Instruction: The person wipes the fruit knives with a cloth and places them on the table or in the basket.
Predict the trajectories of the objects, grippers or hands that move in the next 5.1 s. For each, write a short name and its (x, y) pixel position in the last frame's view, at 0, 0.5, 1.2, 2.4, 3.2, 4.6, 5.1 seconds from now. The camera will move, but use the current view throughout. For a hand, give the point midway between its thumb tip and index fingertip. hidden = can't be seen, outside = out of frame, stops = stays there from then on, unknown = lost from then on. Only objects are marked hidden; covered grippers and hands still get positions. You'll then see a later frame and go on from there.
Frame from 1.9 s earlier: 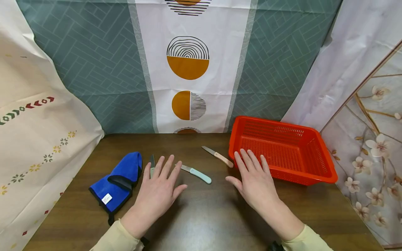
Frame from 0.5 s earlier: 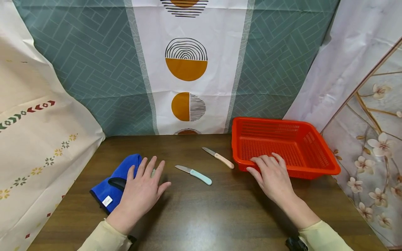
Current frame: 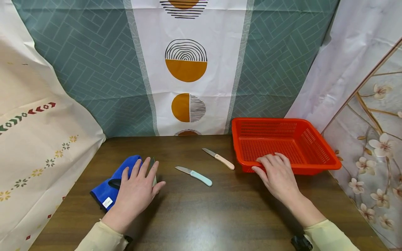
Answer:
blue cloth with black trim: (115, 183) (115, 183) (115, 183) (119, 173) (120, 173) (116, 173) (115, 173)
left hand: (159, 173) (148, 170) (140, 171) (133, 172) stops
right hand: (254, 167) (259, 166) (261, 167) (253, 163) (226, 169) (178, 181) (168, 182)

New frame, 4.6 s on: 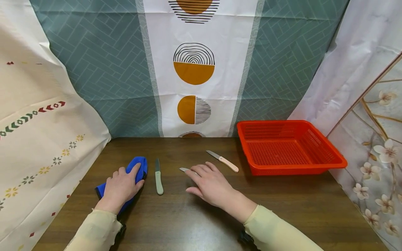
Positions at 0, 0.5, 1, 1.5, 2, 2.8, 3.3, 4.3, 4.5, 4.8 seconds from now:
blue cloth with black trim: (129, 170) (129, 170) (129, 170) (130, 169) (129, 169) (130, 168) (131, 168) (157, 158) (164, 156) (176, 157)
fruit knife with pale green handle: (158, 176) (158, 176) (158, 176) (158, 176) (157, 176) (164, 175) (169, 172) (202, 163) (206, 162) (210, 162)
left hand: (139, 173) (136, 173) (138, 175) (137, 176) (134, 176) (134, 176) (133, 175) (159, 166) (166, 165) (177, 167)
right hand: (184, 182) (173, 183) (163, 187) (157, 184) (156, 184) (168, 184) (176, 174) (209, 171) (213, 170) (217, 170)

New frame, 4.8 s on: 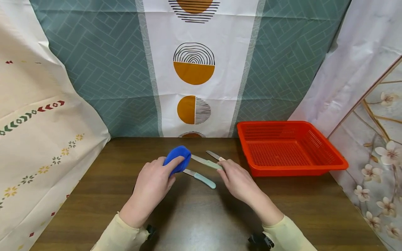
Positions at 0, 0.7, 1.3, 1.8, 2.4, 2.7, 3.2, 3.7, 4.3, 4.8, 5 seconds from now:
blue cloth with black trim: (175, 158) (186, 162) (185, 162) (178, 159) (163, 154) (163, 151) (184, 158) (187, 161) (179, 156) (168, 153) (163, 153)
fruit knife with pale green handle: (209, 163) (207, 166) (205, 168) (202, 165) (202, 163) (203, 162) (204, 164) (205, 166) (202, 165) stops
left hand: (177, 167) (189, 171) (188, 171) (180, 168) (166, 161) (166, 159) (187, 168) (190, 171) (183, 166) (170, 161) (166, 160)

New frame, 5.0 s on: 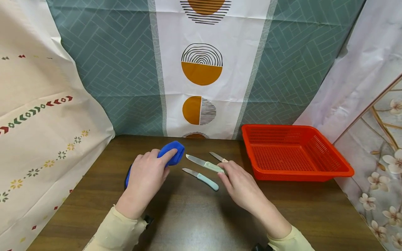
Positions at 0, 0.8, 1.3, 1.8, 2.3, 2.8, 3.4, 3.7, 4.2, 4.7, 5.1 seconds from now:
blue cloth with black trim: (168, 152) (191, 161) (186, 159) (176, 154) (171, 153) (170, 153) (172, 153) (174, 154) (177, 155) (182, 157) (193, 165)
fruit knife with pale green handle: (206, 165) (209, 167) (206, 166) (206, 165) (207, 164) (211, 160) (209, 163) (211, 162) (212, 163) (212, 165) (213, 169)
left hand: (171, 159) (194, 171) (189, 168) (179, 162) (174, 160) (174, 160) (175, 161) (177, 161) (180, 162) (185, 166) (195, 173)

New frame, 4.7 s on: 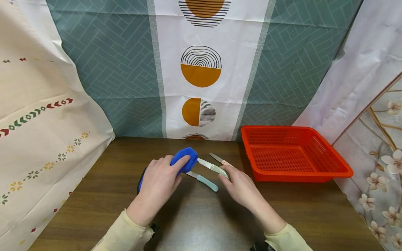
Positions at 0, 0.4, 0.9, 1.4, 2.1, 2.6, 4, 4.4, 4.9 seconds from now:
blue cloth with black trim: (182, 158) (193, 166) (196, 169) (189, 166) (179, 160) (172, 157) (193, 168) (189, 165) (179, 160)
left hand: (184, 167) (195, 174) (198, 178) (192, 173) (181, 167) (175, 164) (195, 176) (191, 173) (182, 167)

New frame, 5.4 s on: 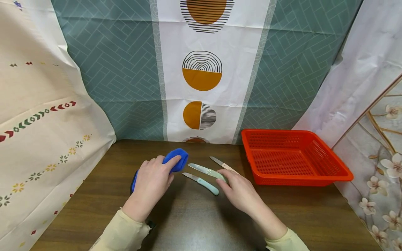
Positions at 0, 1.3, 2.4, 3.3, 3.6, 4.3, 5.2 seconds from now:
blue cloth with black trim: (173, 158) (193, 169) (181, 162) (172, 157) (174, 156) (177, 158) (178, 158)
fruit knife with pale green handle: (209, 172) (212, 174) (209, 171) (211, 168) (214, 163) (246, 148) (262, 145)
left hand: (175, 165) (196, 179) (184, 170) (174, 164) (175, 165) (178, 166) (180, 166)
right hand: (214, 179) (214, 179) (215, 178) (218, 176) (220, 172) (252, 160) (268, 156)

